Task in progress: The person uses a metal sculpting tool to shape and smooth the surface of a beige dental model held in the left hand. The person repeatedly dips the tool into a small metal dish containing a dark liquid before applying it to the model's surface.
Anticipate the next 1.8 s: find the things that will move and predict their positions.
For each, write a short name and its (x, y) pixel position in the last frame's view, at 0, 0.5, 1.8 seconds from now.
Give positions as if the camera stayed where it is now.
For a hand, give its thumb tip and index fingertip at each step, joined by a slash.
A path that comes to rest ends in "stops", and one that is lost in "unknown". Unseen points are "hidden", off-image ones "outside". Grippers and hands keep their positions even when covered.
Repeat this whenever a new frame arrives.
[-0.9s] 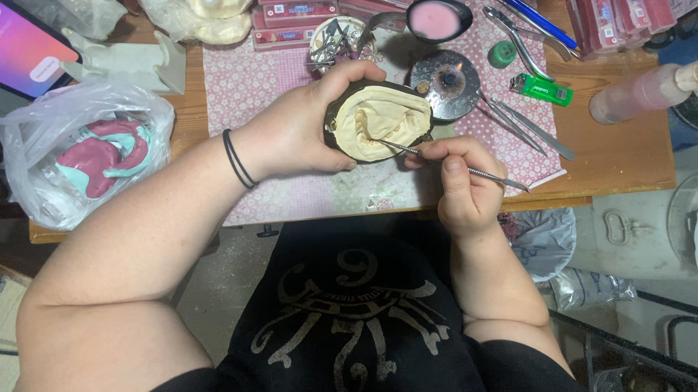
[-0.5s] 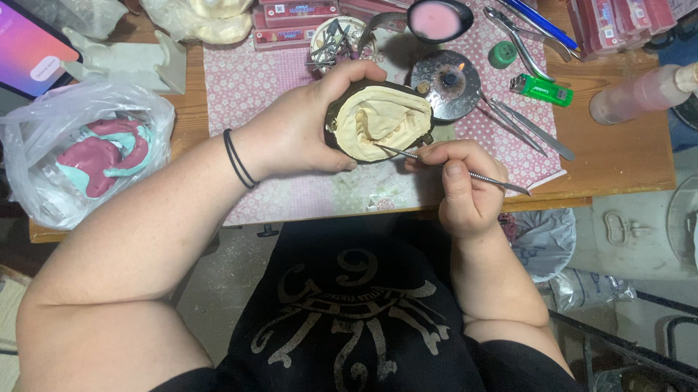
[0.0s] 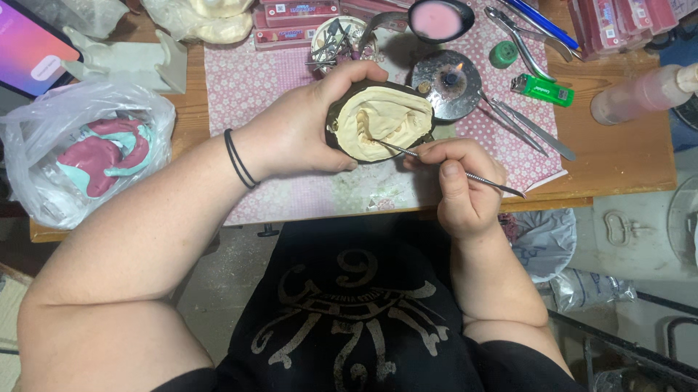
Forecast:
metal sculpting tool: (446, 167) (448, 166) (443, 188)
right hand: (446, 161)/(426, 158) (448, 162)/(427, 159) (443, 184)/(425, 179)

